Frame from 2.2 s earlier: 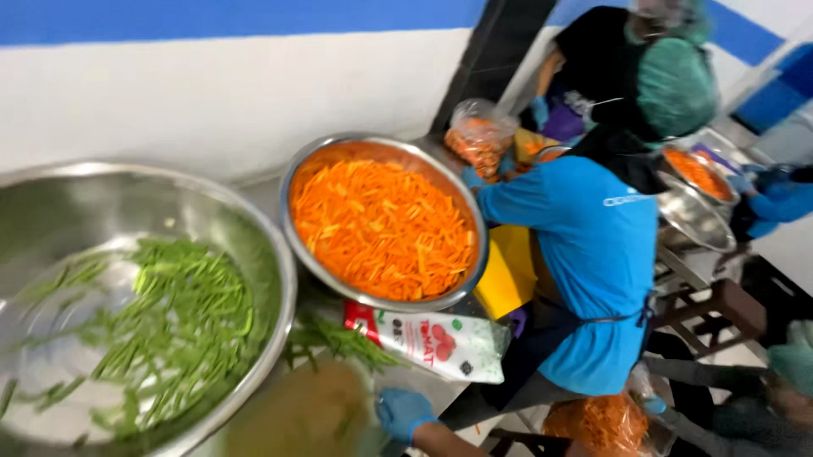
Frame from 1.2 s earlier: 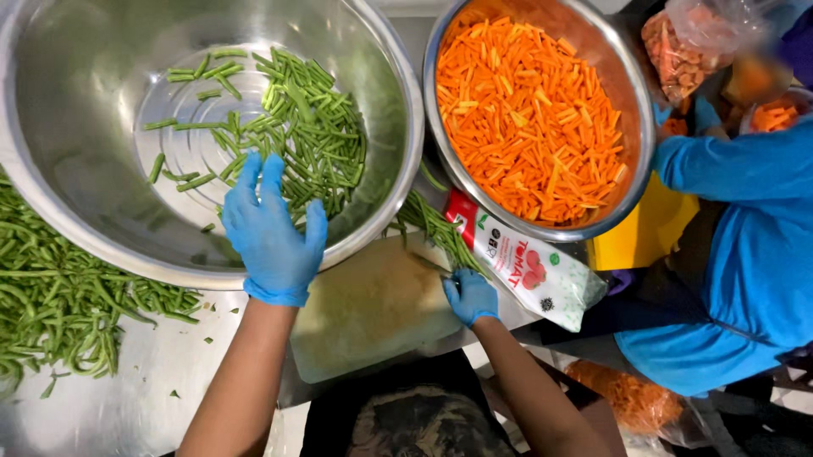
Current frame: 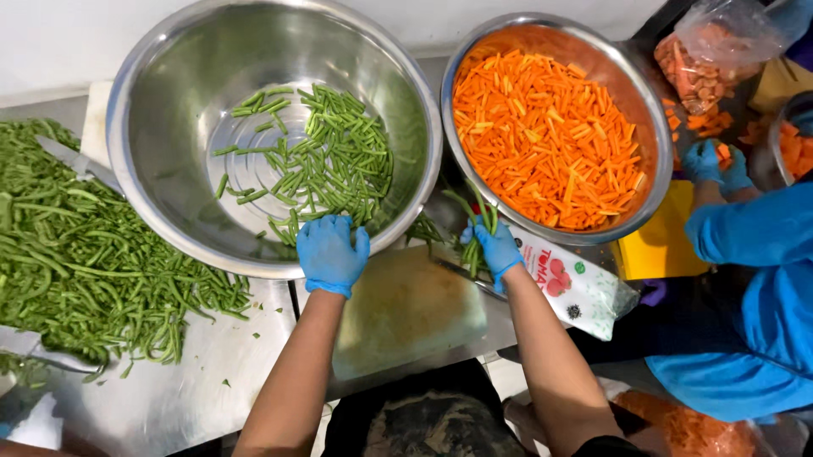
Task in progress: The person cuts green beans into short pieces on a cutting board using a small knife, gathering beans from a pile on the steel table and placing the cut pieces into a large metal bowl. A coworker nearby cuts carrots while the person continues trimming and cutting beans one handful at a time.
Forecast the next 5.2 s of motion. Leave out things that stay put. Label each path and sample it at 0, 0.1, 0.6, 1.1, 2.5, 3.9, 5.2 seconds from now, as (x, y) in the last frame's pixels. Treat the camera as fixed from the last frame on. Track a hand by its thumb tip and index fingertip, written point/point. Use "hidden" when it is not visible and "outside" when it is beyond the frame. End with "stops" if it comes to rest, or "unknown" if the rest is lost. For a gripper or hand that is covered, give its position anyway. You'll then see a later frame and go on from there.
bunch of green beans: (478, 239) (467, 217) (458, 181) (351, 152) (192, 130) (73, 156) outside
left hand: (361, 229)/(346, 223) (349, 221)/(332, 218) (313, 201)/(304, 187) (367, 256)/(384, 253) (327, 215)/(343, 197) (303, 248)/(306, 239) (263, 215)/(282, 228)
right hand: (467, 213)/(460, 207) (460, 201)/(452, 193) (467, 187)/(457, 177) (407, 204)/(388, 188) (358, 238)/(343, 234) (346, 233)/(337, 226) (328, 208)/(304, 210)

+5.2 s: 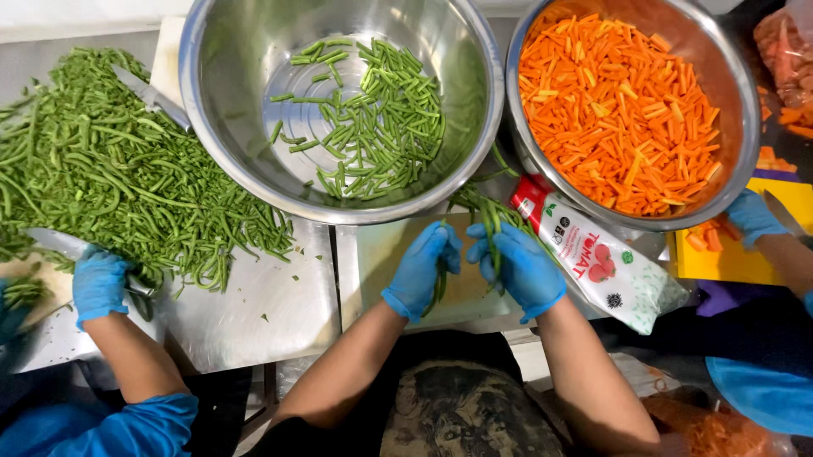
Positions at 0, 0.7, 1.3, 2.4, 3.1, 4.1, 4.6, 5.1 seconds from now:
bunch of green beans: (467, 251) (445, 243) (449, 242) (391, 256) (403, 262) (454, 240) (442, 252) (439, 250)
handful of green beans: hidden hidden (470, 196) (463, 170) (511, 178) (485, 246) (468, 240) hidden
left hand: (443, 232)/(454, 243) (444, 228)/(458, 220) (438, 227)/(457, 221) (390, 232)/(399, 232) (410, 232)/(421, 234) (463, 247)/(478, 221) (460, 234)/(466, 240) (446, 228)/(455, 223)
right hand: (500, 236)/(475, 232) (465, 251)/(460, 246) (447, 255)/(448, 249) (470, 182)/(471, 159) (511, 180)/(512, 172) (498, 243)/(484, 236) (467, 247)/(466, 227) (450, 255)/(459, 218)

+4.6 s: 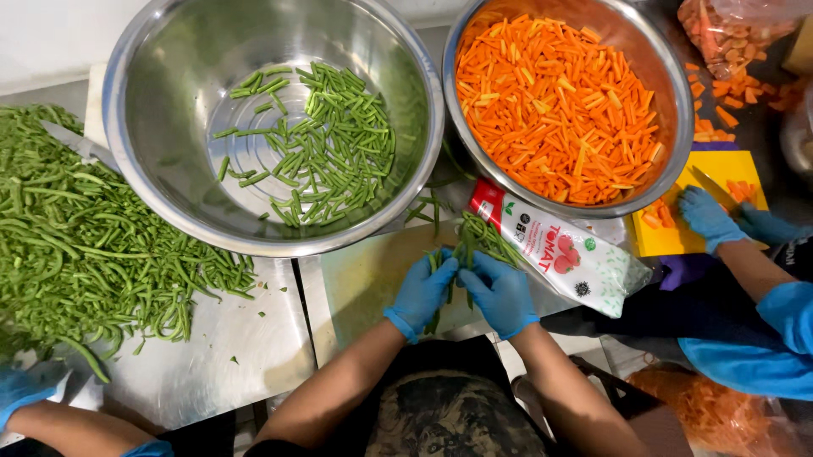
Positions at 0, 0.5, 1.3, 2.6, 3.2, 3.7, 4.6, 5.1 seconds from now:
small knife: (507, 299) (507, 299) (507, 299) (507, 299) (507, 299) (507, 299) (424, 237) (393, 231)
bunch of green beans: (441, 282) (438, 280) (434, 295) (421, 279) (410, 273) (379, 274) (401, 268) (394, 263)
left hand: (454, 263)/(461, 267) (441, 259)/(448, 252) (443, 275)/(456, 274) (434, 285)/(438, 292) (390, 240)/(402, 237) (418, 266)/(415, 266) (419, 283)/(408, 260) (413, 273)/(404, 256)
right hand: (463, 275)/(459, 256) (449, 285)/(453, 251) (449, 279)/(442, 238) (515, 236)/(517, 239) (439, 311)/(442, 301) (467, 279)/(476, 244) (448, 291)/(454, 288) (433, 295)/(439, 296)

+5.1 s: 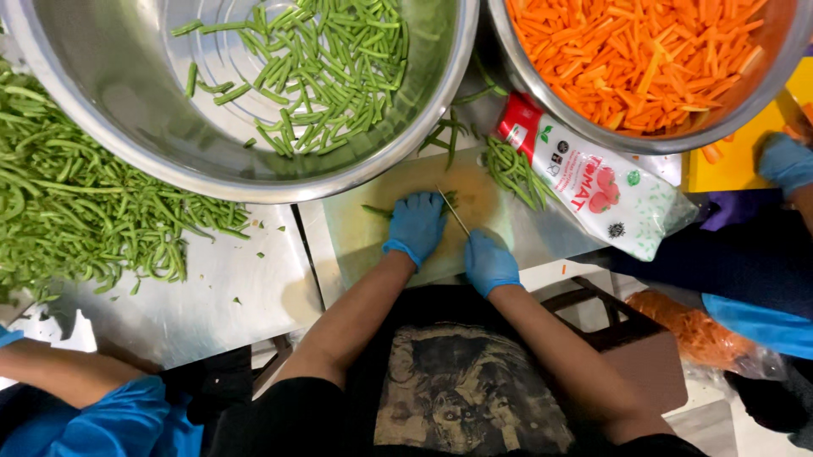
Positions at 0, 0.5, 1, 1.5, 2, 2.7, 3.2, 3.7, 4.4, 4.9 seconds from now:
small knife: (455, 215) (448, 197) (500, 202) (448, 231) (434, 238) (415, 219) (437, 247) (435, 247) (408, 257) (411, 245)
bunch of green beans: (426, 206) (427, 205) (414, 218) (418, 223) (423, 215) (422, 212) (423, 213) (412, 228) (413, 221) (416, 213)
left hand: (446, 218)/(436, 199) (443, 218)/(435, 199) (445, 227)/(433, 208) (421, 242)/(404, 206) (428, 232)/(413, 208) (424, 228)/(409, 208) (425, 231)/(407, 210) (401, 265)/(369, 209) (407, 253)/(380, 224) (409, 245)/(384, 213)
right hand: (467, 241)/(472, 241) (457, 227)/(459, 226) (502, 225)/(505, 221) (458, 253)/(466, 253) (451, 257)/(458, 256) (433, 237)/(438, 235) (462, 276)/(465, 273) (453, 269)/(462, 267) (435, 274)/(438, 270) (433, 268)/(436, 264)

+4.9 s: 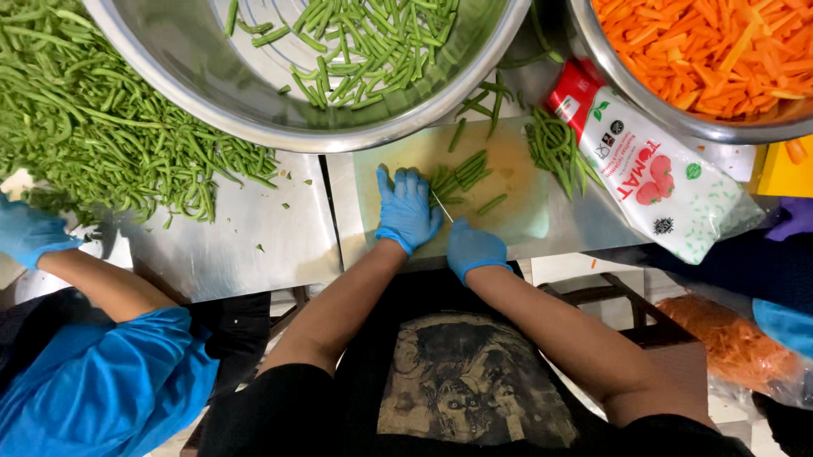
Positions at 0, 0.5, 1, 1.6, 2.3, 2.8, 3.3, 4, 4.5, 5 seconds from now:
small knife: (442, 207) (442, 212) (543, 184) (517, 186) stops
bunch of green beans: (451, 178) (450, 185) (448, 187) (417, 188) (445, 208) (441, 199) (380, 221) (413, 197) (396, 197) (400, 209)
left hand: (439, 211)/(418, 175) (435, 203)/(417, 177) (414, 194)/(399, 164) (396, 191)/(386, 168) (424, 199)/(418, 175) (434, 184)/(462, 183) (260, 50)/(277, 22) (399, 199)/(409, 162) (386, 201)/(376, 173) (390, 179)/(387, 172)
right hand: (460, 237)/(463, 233) (460, 241)/(463, 237) (541, 209)/(552, 200) (478, 195)/(462, 179) (481, 180)/(474, 158) (475, 192)/(452, 167) (466, 70)/(463, 38) (442, 208)/(424, 175) (436, 231)/(443, 213) (422, 241)/(423, 226)

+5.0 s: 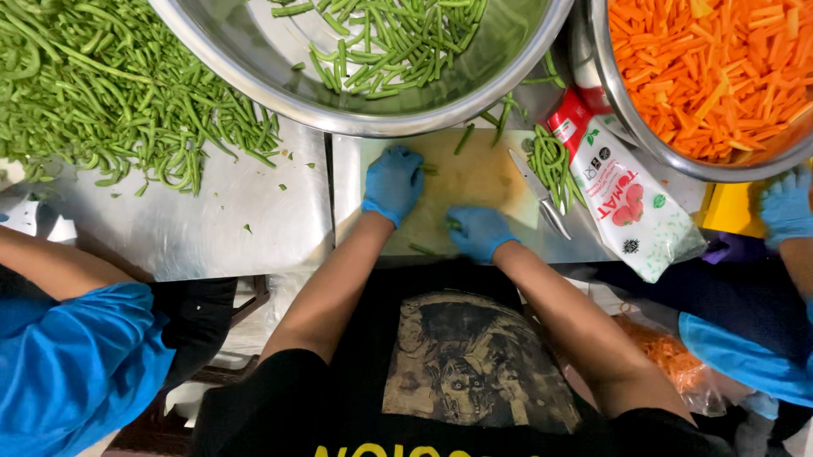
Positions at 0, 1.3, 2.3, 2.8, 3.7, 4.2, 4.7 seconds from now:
small handful of green beans: (553, 165) (553, 165) (553, 165) (555, 150) (579, 144) (467, 191) (463, 196)
left hand: (425, 168)/(422, 161) (422, 266)/(435, 258) (390, 172)/(366, 116) (294, 213)/(299, 203) (414, 206)/(418, 194) (445, 180)/(460, 168) (418, 175)/(419, 176)
right hand: (444, 231)/(444, 217) (538, 65)/(553, 36) (497, 172)/(499, 169) (558, 160)/(586, 134) (578, 139)/(588, 132) (461, 201)/(454, 195) (473, 195)/(466, 175)

